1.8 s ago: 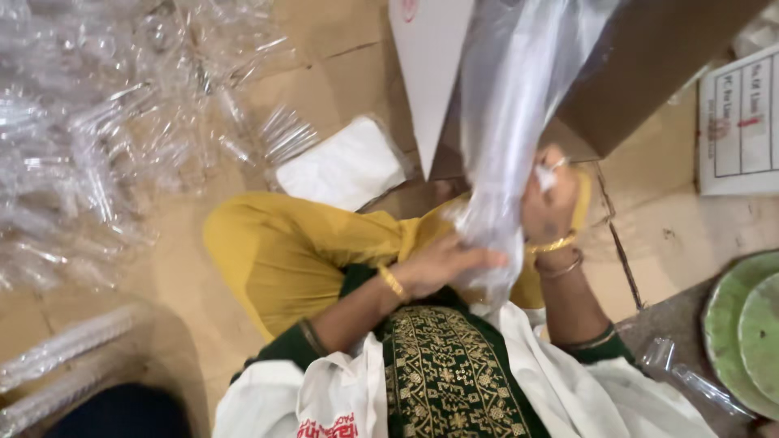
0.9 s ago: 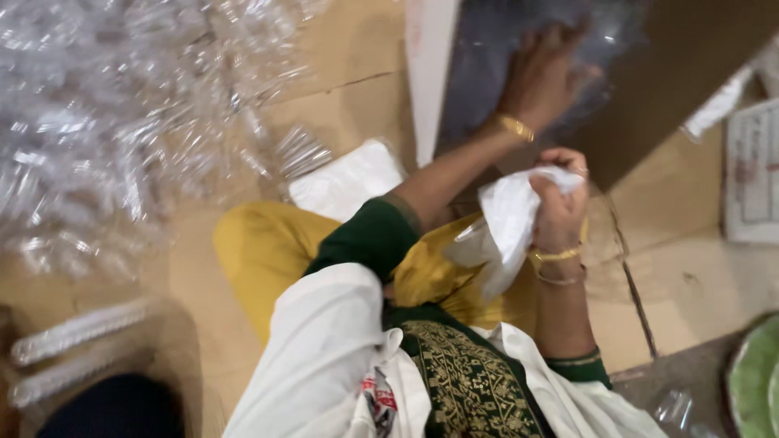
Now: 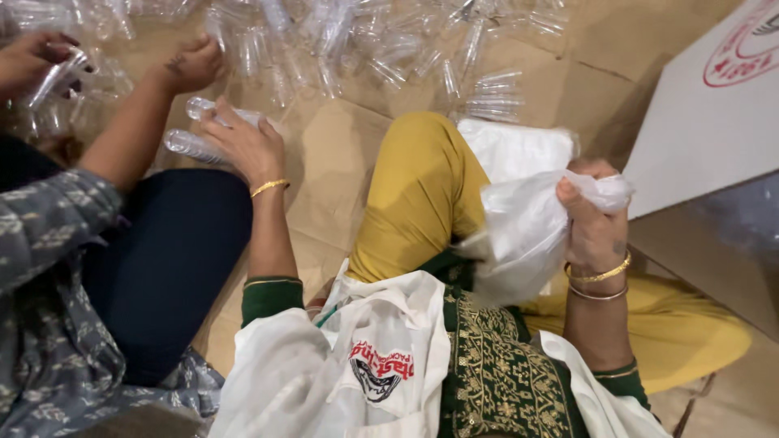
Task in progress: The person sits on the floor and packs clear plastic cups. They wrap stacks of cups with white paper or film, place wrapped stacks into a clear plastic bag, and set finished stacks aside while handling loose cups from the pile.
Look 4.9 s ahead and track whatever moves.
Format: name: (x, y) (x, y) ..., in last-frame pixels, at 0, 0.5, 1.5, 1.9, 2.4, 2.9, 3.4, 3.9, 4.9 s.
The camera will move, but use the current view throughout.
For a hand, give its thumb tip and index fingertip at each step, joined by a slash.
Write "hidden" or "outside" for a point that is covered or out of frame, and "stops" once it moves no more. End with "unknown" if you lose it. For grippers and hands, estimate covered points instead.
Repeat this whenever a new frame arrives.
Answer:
bunch of thin plastic bags: (529, 231) (453, 175) (392, 164) (386, 175) (384, 174) (384, 187) (412, 143) (396, 121) (407, 145)
stack of clear cups: hidden (334, 119) (311, 113) (299, 109) stops
stack of clear cups: (225, 114) (225, 114) (225, 114) (225, 114) (225, 114) (225, 114) (225, 114) (225, 114) (299, 123)
thin clear plastic bag: hidden hidden hidden hidden (357, 132) (364, 145) (344, 121) (328, 128) (328, 128)
left hand: (265, 120)/(222, 97) (346, 125)/(329, 96) (363, 102)/(363, 110) (376, 118)/(374, 112) (360, 111)/(358, 101) (339, 118)/(341, 119) (319, 113)/(311, 101) (264, 115)/(207, 113) (316, 120)/(273, 94)
right hand: (561, 179)/(570, 180) (463, 126)/(479, 116) (400, 100)/(406, 102) (402, 88)/(404, 88) (388, 102)/(399, 87) (395, 92)/(387, 108) (345, 91)/(349, 81) (380, 78)/(377, 58) (414, 80)/(420, 65)

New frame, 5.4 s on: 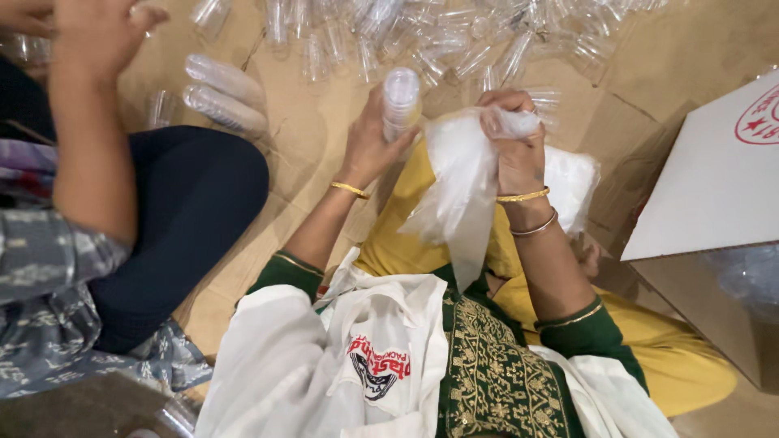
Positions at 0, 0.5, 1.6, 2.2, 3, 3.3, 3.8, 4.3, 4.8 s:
bunch of thin plastic bags: (460, 183) (454, 204) (448, 184) (610, 318) (681, 347) (674, 335) (600, 284) (556, 228) (537, 237)
stack of clear cups: (399, 131) hidden (399, 135) (613, 286) outside outside hidden hidden hidden
stack of clear cups: (400, 97) (404, 95) (403, 105) (738, 207) outside outside hidden hidden hidden
stack of clear cups: (225, 79) (225, 79) (225, 79) (225, 79) (225, 79) (225, 79) (225, 79) (225, 79) (209, 67)
thin clear plastic bag: hidden (438, 174) (401, 114) (671, 231) outside outside hidden hidden hidden
left hand: (417, 124)/(391, 84) (458, 183)/(440, 151) (404, 149)/(405, 133) (500, 315)/(521, 297) (774, 277)/outside (742, 282)/outside (403, 85)/(368, 40) (255, 74)/(190, 45) (230, 63)/(198, 38)
right hand: (480, 121)/(493, 112) (459, 135)/(463, 138) (419, 117)/(421, 112) (606, 287)/(611, 285) (778, 355)/outside (759, 346)/outside (694, 246)/(678, 250) (615, 198)/(618, 188) (574, 189)/(591, 184)

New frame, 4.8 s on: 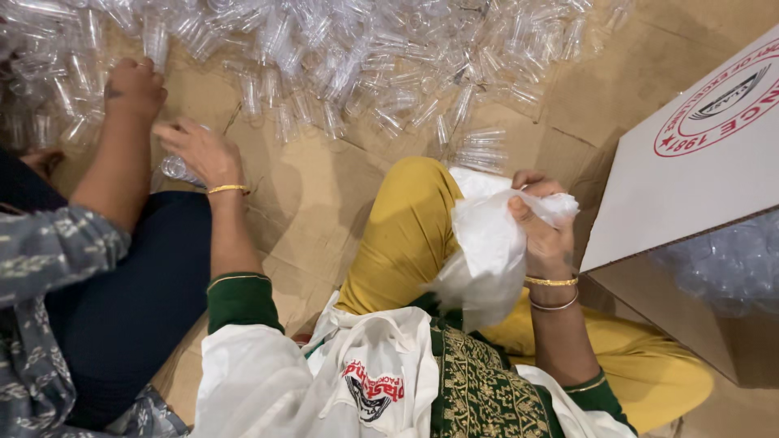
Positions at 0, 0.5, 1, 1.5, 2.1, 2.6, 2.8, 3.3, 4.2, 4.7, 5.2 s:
bunch of thin plastic bags: (489, 249) (459, 242) (412, 218) (401, 229) (403, 231) (399, 227) (399, 234) (404, 239) (403, 219) (403, 230) (409, 236)
stack of clear cups: (189, 136) (336, 170) (331, 164) stops
stack of clear cups: (180, 169) (180, 169) (180, 169) (180, 169) (180, 169) (180, 169) (180, 169) (180, 169) (241, 171) (270, 172) (290, 201)
thin clear plastic bag: hidden hidden hidden hidden hidden (390, 184) (381, 197) (353, 197) (335, 172) stops
left hand: (209, 133)/(180, 114) (345, 181)/(338, 159) (362, 167)/(342, 141) (385, 178)/(385, 183) (398, 183)/(394, 171) (386, 177)/(388, 167) (369, 168)/(372, 174) (323, 179)/(318, 168) (297, 164)/(249, 175) (282, 152)/(255, 164) (325, 203)/(292, 194)
right hand: (512, 203)/(526, 197) (471, 196)/(485, 191) (426, 173)/(431, 176) (403, 169)/(404, 172) (403, 166)/(407, 171) (408, 160)/(403, 163) (409, 164)/(404, 167) (367, 173)/(375, 179) (408, 181)/(407, 158) (423, 194)/(424, 183) (432, 198)/(434, 186)

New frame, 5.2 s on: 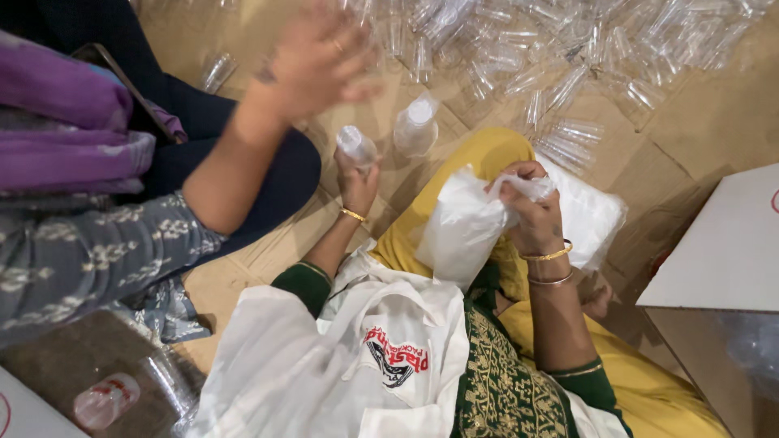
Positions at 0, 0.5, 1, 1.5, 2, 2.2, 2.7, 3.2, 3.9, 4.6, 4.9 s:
bunch of thin plastic bags: (465, 221) (487, 228) (474, 210) (461, 211) (443, 190) (442, 195) (445, 223) (445, 312) (439, 287) (505, 280) (506, 269)
stack of clear cups: (417, 124) (417, 124) (417, 124) (417, 124) (417, 124) (429, 126) (439, 157) (632, 368) (778, 323) hidden hidden
stack of clear cups: (355, 146) (395, 87) (431, 77) (431, 77) (431, 77) (462, 91) (512, 138) outside outside hidden hidden
thin clear plastic bag: hidden hidden hidden (441, 172) (410, 102) (419, 111) (408, 131) (669, 298) (737, 281) hidden hidden
left hand: (381, 156)/(351, 136) (427, 122)/(412, 98) (421, 143)/(373, 91) (418, 136)/(409, 129) (391, 121)/(390, 114) (412, 152)/(415, 132) (397, 166)/(400, 142) (509, 362)/(536, 333) (696, 313)/(737, 252) (544, 247)/(571, 235) (300, 51)/outside
right hand: (505, 191)/(512, 178) (512, 183)/(524, 171) (505, 160)/(514, 149) (497, 140)/(496, 136) (435, 102)/(444, 101) (440, 114)/(450, 111) (471, 178)/(466, 170) (524, 298)/(505, 270) (467, 244)/(474, 231) (516, 260)/(525, 244) (565, 235)/(561, 236)

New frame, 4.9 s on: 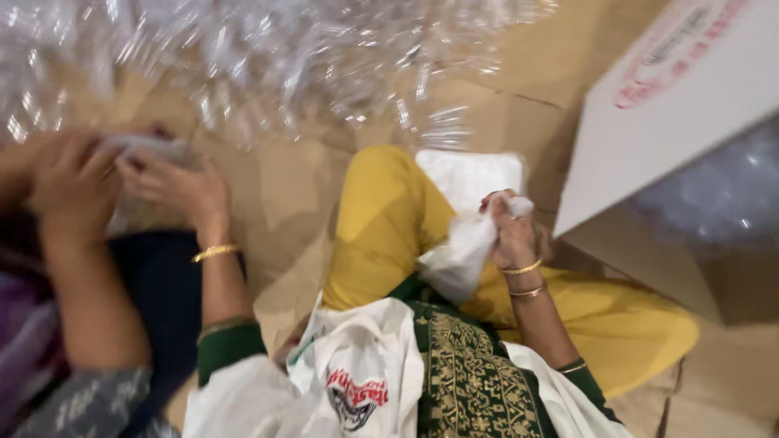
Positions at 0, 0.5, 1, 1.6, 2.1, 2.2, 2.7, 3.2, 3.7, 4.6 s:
bunch of thin plastic bags: (465, 253) (481, 231) (442, 214) (399, 223) (422, 231) (429, 232) (417, 184) (426, 199) (422, 203) (434, 205)
stack of clear cups: (158, 156) (175, 176) (289, 163) (310, 165) stops
stack of clear cups: hidden (179, 144) (179, 144) (179, 144) (179, 144) (179, 144) (179, 144) (168, 146) (254, 173) (332, 134)
thin clear plastic bag: hidden hidden hidden hidden (367, 222) (363, 203) (345, 171) (332, 178) stops
left hand: (199, 161)/(125, 146) (223, 158)/(159, 167) (321, 164)/(290, 147) (390, 182)/(369, 163) (345, 192)/(337, 179) (331, 179)/(323, 171) (348, 159)/(341, 170) (192, 130)/(128, 150) (284, 166)/(239, 163) (360, 172)/(302, 136)
right hand: (496, 200)/(493, 202) (509, 182)/(513, 178) (457, 167)/(464, 152) (393, 150)/(394, 158) (398, 166)/(407, 178) (389, 168)/(386, 166) (364, 138)/(357, 119) (434, 148)/(443, 138) (426, 155)/(442, 144) (462, 136)/(456, 155)

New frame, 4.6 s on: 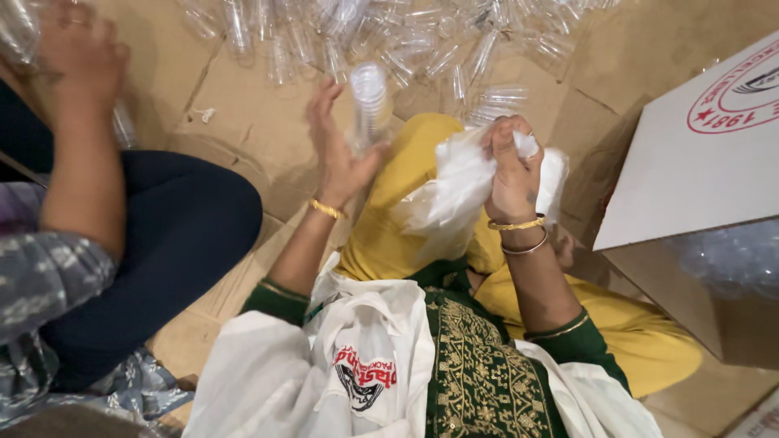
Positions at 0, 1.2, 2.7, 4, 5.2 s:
bunch of thin plastic bags: (456, 189) (427, 187) (453, 280) (496, 279) (499, 188)
stack of clear cups: (371, 128) (369, 128) (721, 195) hidden hidden
stack of clear cups: (369, 90) (370, 83) (720, 149) hidden hidden
thin clear plastic bag: hidden (359, 102) (692, 158) hidden hidden
short stack of clear cups: hidden hidden hidden (505, 111) (530, 137)
left hand: (388, 137)/(337, 85) (349, 136)/(352, 114) (650, 234)/(642, 173) (530, 74)/(530, 63) (504, 150)/(541, 108)
right hand: (505, 126)/(491, 144) (392, 111)/(400, 103) (449, 226)/(462, 201) (507, 219)/(510, 221) (544, 152)/(548, 143)

